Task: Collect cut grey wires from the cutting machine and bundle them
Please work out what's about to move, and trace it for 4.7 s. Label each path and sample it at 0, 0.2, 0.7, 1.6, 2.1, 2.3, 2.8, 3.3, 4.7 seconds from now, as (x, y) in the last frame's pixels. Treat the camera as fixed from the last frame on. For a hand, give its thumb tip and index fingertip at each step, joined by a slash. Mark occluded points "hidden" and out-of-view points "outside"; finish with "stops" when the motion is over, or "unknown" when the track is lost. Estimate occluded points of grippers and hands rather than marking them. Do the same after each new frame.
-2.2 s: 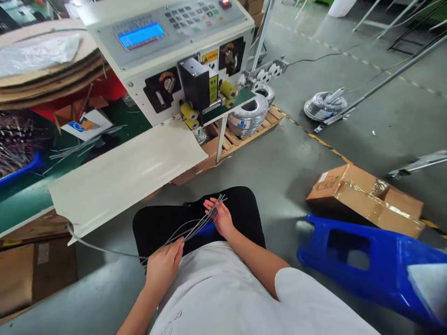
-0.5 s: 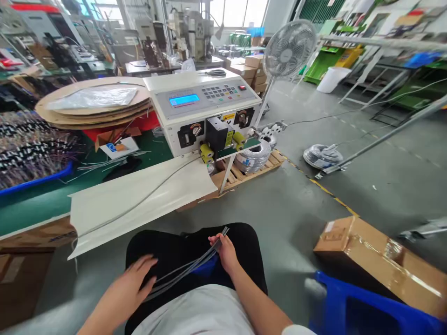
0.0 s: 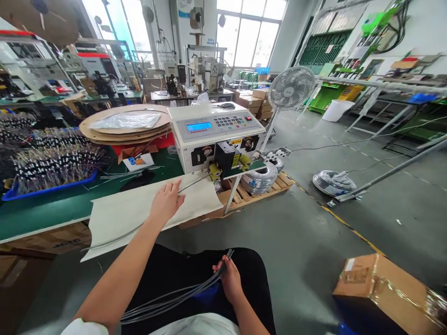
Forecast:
bundle of grey wires: (180, 295) (179, 295) (194, 286) (185, 286) (195, 284) (179, 294) (202, 288) (197, 286) (198, 283)
cut grey wire: (145, 221) (144, 222) (126, 293) hidden hidden hidden hidden hidden hidden
cut grey wire: hidden hidden hidden (155, 204) (155, 204) (155, 204) (154, 212) (146, 281) hidden
left hand: (183, 194)/(181, 183) (177, 197)/(175, 199) (202, 283)/(199, 289) unknown

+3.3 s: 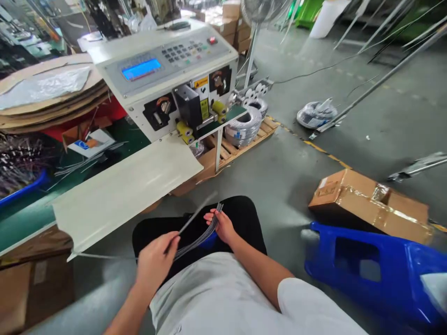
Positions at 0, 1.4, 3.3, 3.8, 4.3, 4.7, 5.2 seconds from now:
bundle of grey wires: (196, 242) (197, 239) (182, 248) (188, 242) (189, 241) (177, 253) (175, 252)
cut grey wire: hidden (140, 185) (133, 260) hidden hidden hidden hidden
cut grey wire: hidden hidden (159, 155) (159, 155) (159, 155) (82, 216) (93, 214)
left hand: (174, 236)/(175, 232) (186, 248)/(187, 234) (201, 236)/(199, 239) unknown

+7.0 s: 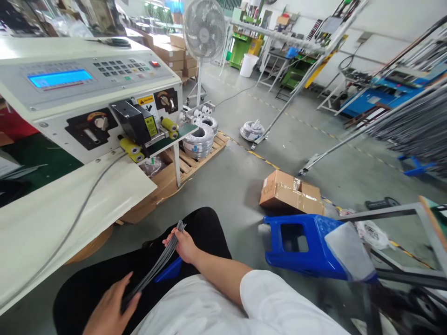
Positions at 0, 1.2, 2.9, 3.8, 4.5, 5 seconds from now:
bundle of grey wires: (154, 270) (135, 294) (133, 292) (133, 292) (143, 280) (146, 276)
cut grey wire: (70, 231) (45, 256) hidden hidden hidden hidden
cut grey wire: hidden hidden (45, 244) (30, 254) outside outside

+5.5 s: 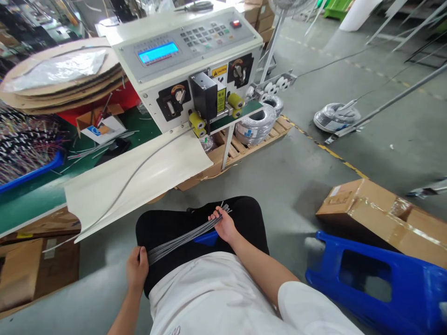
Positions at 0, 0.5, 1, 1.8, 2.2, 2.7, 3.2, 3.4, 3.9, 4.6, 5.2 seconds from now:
bundle of grey wires: (185, 238) (186, 242) (184, 244) (197, 231) (190, 240) (185, 241) (193, 236) (190, 237) (185, 243) (195, 235) (190, 238)
cut grey wire: (119, 195) (119, 195) (127, 187) (148, 238) (135, 245) hidden hidden hidden hidden hidden hidden
cut grey wire: hidden hidden hidden hidden (181, 153) (181, 153) (181, 153) (181, 153) (122, 208) (148, 251) (135, 252)
left hand: (144, 249)/(146, 256) (167, 213)/(170, 208) (164, 164)/(159, 152) (178, 232)/(180, 225) (194, 241)/(196, 237) unknown

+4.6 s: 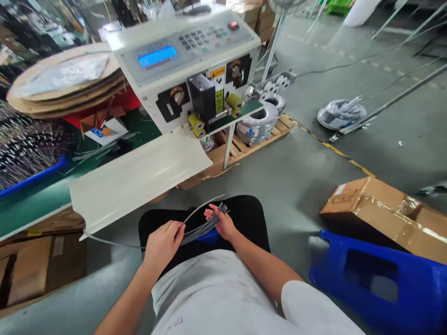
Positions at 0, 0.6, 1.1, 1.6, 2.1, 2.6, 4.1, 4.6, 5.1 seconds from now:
bundle of grey wires: (196, 234) (191, 236) (187, 236) (189, 235) (187, 240) (183, 241) (181, 241) (188, 237) (186, 240)
cut grey wire: (147, 248) (136, 249) (121, 257) (115, 244) hidden hidden hidden hidden hidden
cut grey wire: hidden (125, 189) (125, 189) (125, 189) (132, 202) (132, 193) hidden hidden hidden
left hand: (182, 227)/(181, 227) (194, 235)/(191, 239) (153, 251)/(156, 245) (160, 245)/(162, 238) (166, 169)/(156, 154) (144, 190)/(145, 185) (147, 261)/(150, 256) (167, 220)/(172, 213) (161, 167)/(158, 156)

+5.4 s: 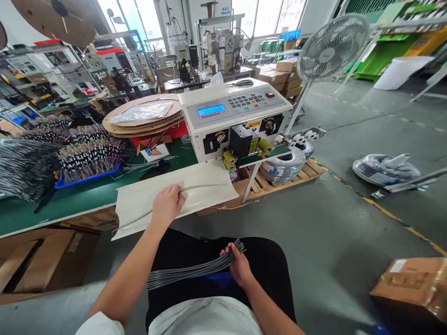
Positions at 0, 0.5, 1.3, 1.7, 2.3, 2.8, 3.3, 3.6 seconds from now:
bundle of grey wires: (194, 272) (205, 269) (204, 268) (201, 268) (201, 269) (192, 272) (201, 270) (202, 269)
cut grey wire: (164, 201) (143, 269) (143, 262) (135, 275) hidden hidden hidden hidden
cut grey wire: hidden hidden (167, 204) (167, 204) (167, 204) (159, 207) (147, 273) (145, 275)
left hand: (181, 196)/(181, 194) (205, 270)/(202, 275) (207, 270)/(204, 276) (170, 273)/(171, 272) (182, 247)/(189, 241) (180, 199)/(180, 197) (197, 274)/(193, 280) (198, 276)/(194, 282)

